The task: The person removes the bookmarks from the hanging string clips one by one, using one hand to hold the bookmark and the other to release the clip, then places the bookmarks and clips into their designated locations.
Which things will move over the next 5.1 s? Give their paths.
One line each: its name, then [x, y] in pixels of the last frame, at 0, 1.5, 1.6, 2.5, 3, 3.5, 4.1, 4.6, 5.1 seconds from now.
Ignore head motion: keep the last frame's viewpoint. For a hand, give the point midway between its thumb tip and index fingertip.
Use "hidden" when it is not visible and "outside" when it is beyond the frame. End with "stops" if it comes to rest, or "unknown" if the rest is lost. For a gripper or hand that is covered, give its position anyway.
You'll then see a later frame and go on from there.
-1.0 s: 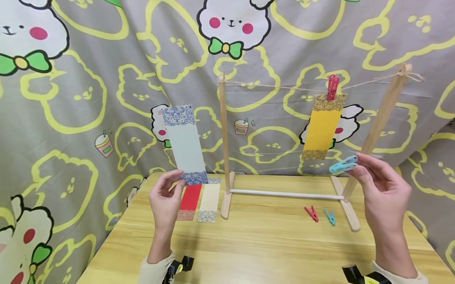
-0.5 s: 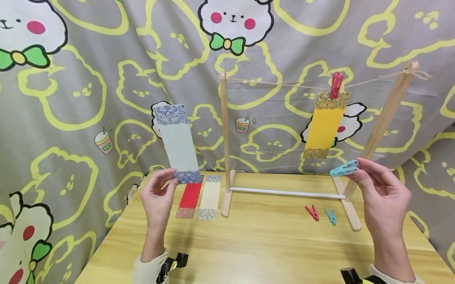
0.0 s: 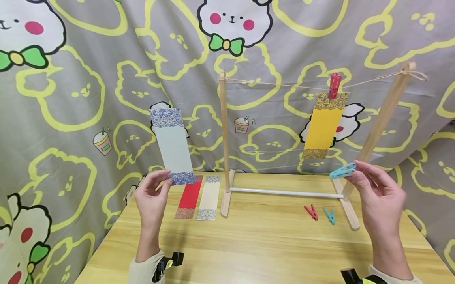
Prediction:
light blue bookmark: [173, 148] [164, 152] [163, 153] [164, 158] [167, 161] [167, 164] [166, 168] [168, 171] [168, 175]
light blue clip: [343, 171] [335, 172] [334, 173] [328, 178] [324, 180] [320, 182] [316, 186] [314, 188] [310, 191]
left hand: [169, 177] [157, 179] [156, 179] [155, 183] [157, 186] [156, 188] [155, 192] [156, 194] [157, 195]
right hand: [358, 169] [348, 172] [347, 172] [339, 175] [333, 177] [329, 179] [323, 182] [321, 183] [317, 186]

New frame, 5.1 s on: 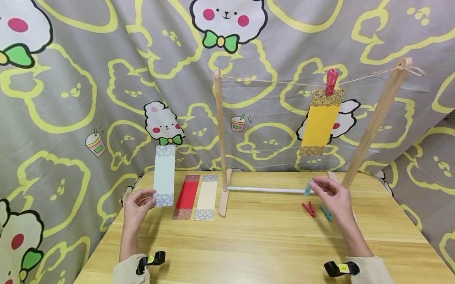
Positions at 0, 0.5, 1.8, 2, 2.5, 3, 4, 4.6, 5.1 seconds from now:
light blue bookmark: [164, 175] [165, 177] [164, 184] [163, 185] [164, 187] [167, 188] [159, 194] [159, 198] [157, 199]
light blue clip: [308, 189] [306, 191] [297, 201] [296, 204] [295, 206] [296, 208] [292, 210] stops
left hand: [153, 197] [153, 199] [152, 203] [152, 204] [151, 207] [152, 209] [150, 213] stops
right hand: [315, 183] [311, 186] [300, 194] [299, 196] [298, 197] [296, 200] [292, 204] stops

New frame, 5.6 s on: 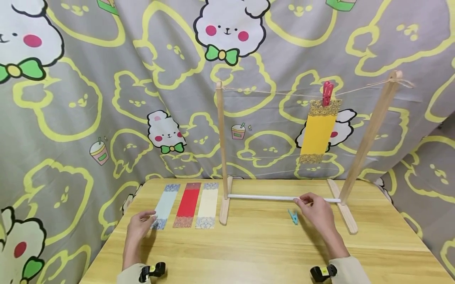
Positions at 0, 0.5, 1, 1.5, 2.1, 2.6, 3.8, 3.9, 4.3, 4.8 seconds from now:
left hand: [153, 216] [153, 211] [164, 208] [173, 202] [182, 195] [196, 192] [236, 183] [241, 182] [257, 179] [271, 174]
right hand: [299, 202] [302, 197] [315, 193] [321, 192] [327, 189] [331, 187] [334, 170] [336, 168] [341, 153] [345, 141]

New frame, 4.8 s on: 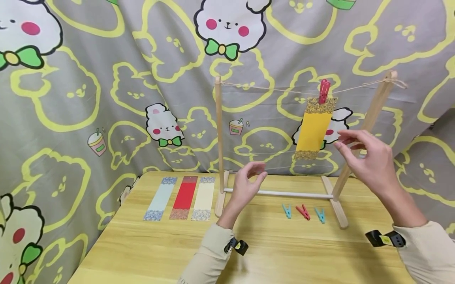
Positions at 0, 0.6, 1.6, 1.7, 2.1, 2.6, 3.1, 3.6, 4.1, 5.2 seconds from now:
yellow bookmark: [314, 131] [314, 131] [314, 131] [314, 131] [314, 131] [315, 134] [312, 135] [311, 135] [311, 136] [298, 137]
red clip: [324, 92] [324, 92] [324, 92] [324, 92] [324, 92] [324, 92] [322, 92] [323, 92] [324, 95] [333, 76]
left hand: [268, 170] [279, 164] [295, 164] [293, 162] [301, 160] [302, 160] [295, 160] [294, 161] [293, 162] [282, 163]
right hand: [340, 139] [342, 127] [346, 94] [340, 92] [336, 87] [328, 82] [326, 79] [326, 78] [326, 83] [340, 65]

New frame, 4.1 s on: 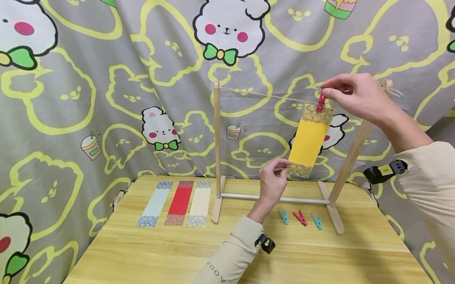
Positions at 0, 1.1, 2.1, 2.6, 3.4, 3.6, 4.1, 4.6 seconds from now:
yellow bookmark: [309, 142] [296, 143] [275, 150] [268, 153] [255, 152] [252, 152] [246, 152] [241, 152]
red clip: [321, 101] [331, 83] [334, 82] [336, 92] [341, 106] [342, 109] [345, 117] [346, 126]
left hand: [291, 167] [279, 168] [260, 175] [252, 178] [241, 179] [239, 179] [233, 179] [229, 179]
right hand: [324, 89] [337, 72] [346, 73] [347, 85] [354, 100] [356, 104] [359, 113] [361, 121]

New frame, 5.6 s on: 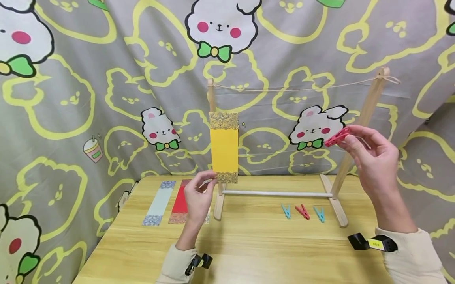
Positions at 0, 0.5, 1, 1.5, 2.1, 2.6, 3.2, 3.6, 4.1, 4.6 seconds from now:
yellow bookmark: [225, 149] [214, 150] [205, 154] [196, 153] [185, 152] [166, 153] [160, 156] [158, 157] [157, 159] [154, 161]
red clip: [338, 136] [336, 148] [331, 157] [331, 164] [321, 171] [316, 173] [305, 175] [302, 177] [297, 180] [294, 184]
left hand: [216, 178] [207, 179] [199, 183] [190, 183] [180, 182] [161, 182] [153, 185] [152, 185] [150, 187] [147, 188]
right hand: [350, 133] [348, 144] [343, 155] [343, 162] [333, 169] [327, 170] [315, 173] [310, 174] [305, 177] [301, 179]

